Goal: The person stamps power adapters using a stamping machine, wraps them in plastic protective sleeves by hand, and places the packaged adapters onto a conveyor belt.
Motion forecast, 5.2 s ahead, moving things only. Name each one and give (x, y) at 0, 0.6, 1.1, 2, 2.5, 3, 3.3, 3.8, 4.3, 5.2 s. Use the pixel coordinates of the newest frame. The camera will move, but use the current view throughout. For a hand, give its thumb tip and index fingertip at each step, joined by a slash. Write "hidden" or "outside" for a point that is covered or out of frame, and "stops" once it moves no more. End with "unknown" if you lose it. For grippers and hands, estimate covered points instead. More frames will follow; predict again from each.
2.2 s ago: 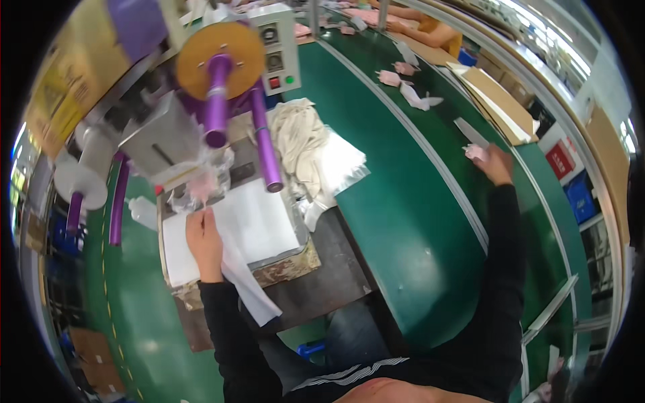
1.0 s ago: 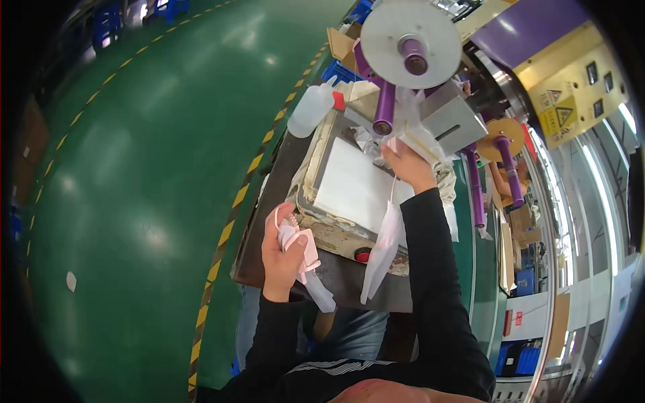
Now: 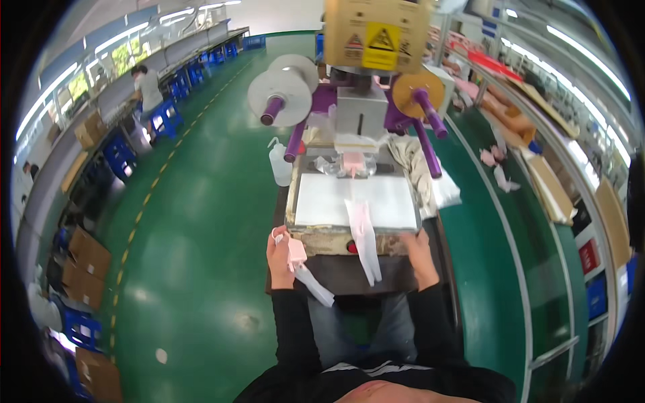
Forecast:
pink power adapter with sleeved cable: (296, 251) (577, 298) hidden hidden hidden hidden hidden hidden hidden hidden
pink power adapter with sleeved cable: (354, 161) (354, 161) (354, 161) (354, 161) (332, 255) (324, 291) (315, 251) (295, 252) (303, 257) (289, 262)
pink power adapter with sleeved cable: (487, 157) (487, 157) (487, 157) (452, 180) (411, 204) (396, 208) (387, 210) (366, 166) (349, 153) (350, 156)
left hand: (283, 235)/(283, 226) (514, 335)/(536, 294) (350, 192)/(342, 189) (362, 180)/(360, 182) (322, 254)/(311, 236) (324, 283)/(303, 256) (316, 239)/(296, 216) (298, 244)/(273, 223) (299, 247)/(280, 226) (289, 250)/(273, 234)
right hand: (411, 227)/(416, 213) (572, 311)/(574, 281) (568, 303)/(573, 307) (511, 167)/(515, 158) (416, 219)/(406, 187) (314, 231)/(305, 214) (402, 198)/(391, 201) (370, 168)/(377, 157) (348, 156)/(362, 142) (391, 265)/(405, 227)

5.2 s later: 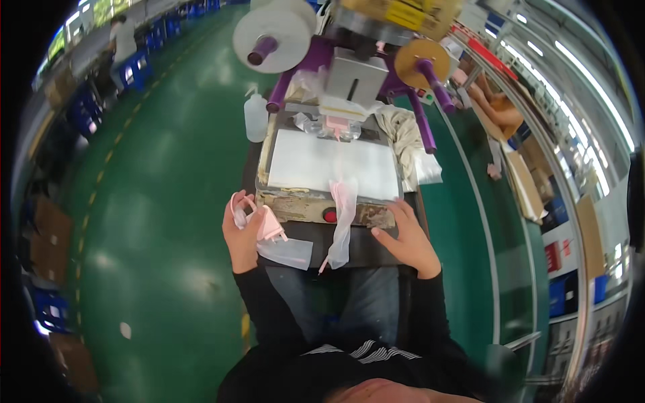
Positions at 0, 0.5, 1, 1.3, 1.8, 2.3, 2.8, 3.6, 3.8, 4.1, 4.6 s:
pink power adapter with sleeved cable: (267, 224) (522, 265) outside outside outside outside outside outside outside hidden hidden
pink power adapter with sleeved cable: (494, 171) (494, 171) (494, 171) (494, 171) (494, 171) (494, 171) (494, 171) (494, 171) (494, 171) (494, 171) (502, 204)
left hand: (268, 210)/(251, 191) (503, 284)/(516, 249) (365, 152)/(363, 141) (334, 141)/(323, 134) (324, 144)/(315, 139) (328, 149)/(318, 139) (327, 152)/(314, 138) (334, 151)/(324, 132) (335, 150)/(324, 134) (324, 153)/(321, 141) (319, 162)/(316, 158)
right hand: (377, 237)/(394, 199) (501, 266)/(500, 241) (513, 374)/(512, 382) (469, 260)/(481, 255) (460, 250)/(472, 238) (461, 250)/(471, 238) (457, 248)/(468, 237) (453, 233)/(455, 232) (456, 236)/(458, 236) (460, 252)/(461, 255) (507, 209)/(509, 198)

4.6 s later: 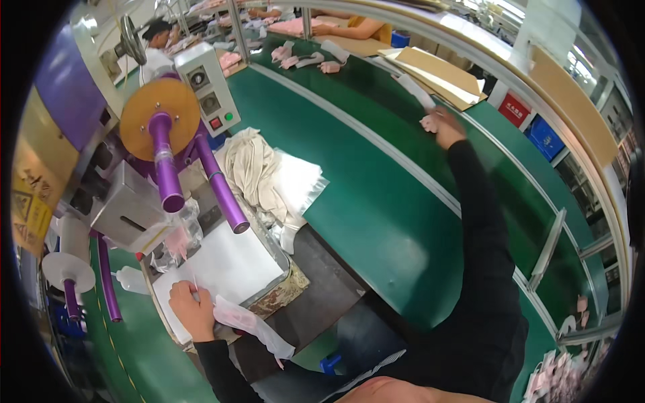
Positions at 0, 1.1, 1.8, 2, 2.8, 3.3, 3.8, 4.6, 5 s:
pink power adapter with sleeved cable: (178, 240) (186, 298) (201, 377) (200, 373) (211, 357) outside (572, 246) hidden hidden
pink power adapter with sleeved cable: (429, 123) (250, 306) (178, 226) (175, 230) (183, 232) stops
left hand: (201, 291)/(195, 291) (185, 299)/(176, 285) (199, 361)/(181, 346) (203, 358)/(185, 343) (194, 348)/(184, 341) (224, 397)/(187, 391) (381, 338)/(385, 324) (203, 265)/(197, 267) (202, 257)/(201, 259)
right hand: (438, 127)/(430, 113) (289, 279)/(263, 252) (190, 220)/(188, 190) (187, 230)/(187, 203) (318, 338)/(294, 299) outside/(220, 368) (579, 255)/(572, 242) (364, 133)/(390, 125) (365, 151)/(387, 137)

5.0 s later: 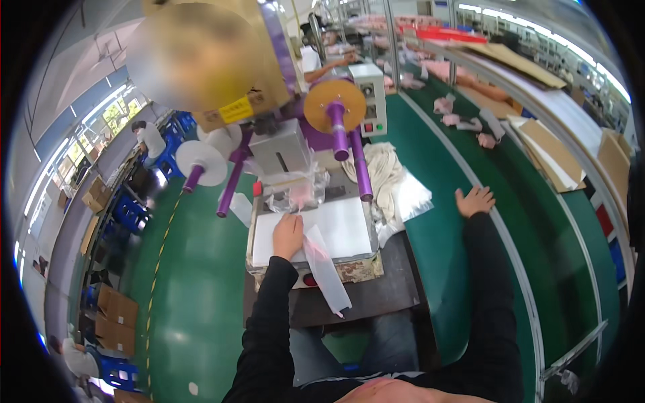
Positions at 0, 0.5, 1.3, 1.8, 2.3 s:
pink power adapter with sleeved cable: (300, 192) (271, 265) (507, 364) hidden (576, 372)
left hand: (301, 217)/(299, 220) (261, 265)/(263, 264) (283, 365)/(261, 339) (412, 384)/(414, 380) (381, 358)/(383, 346)
right hand: (460, 191)/(481, 186) (278, 284)/(265, 256) (255, 285)/(255, 272) unknown

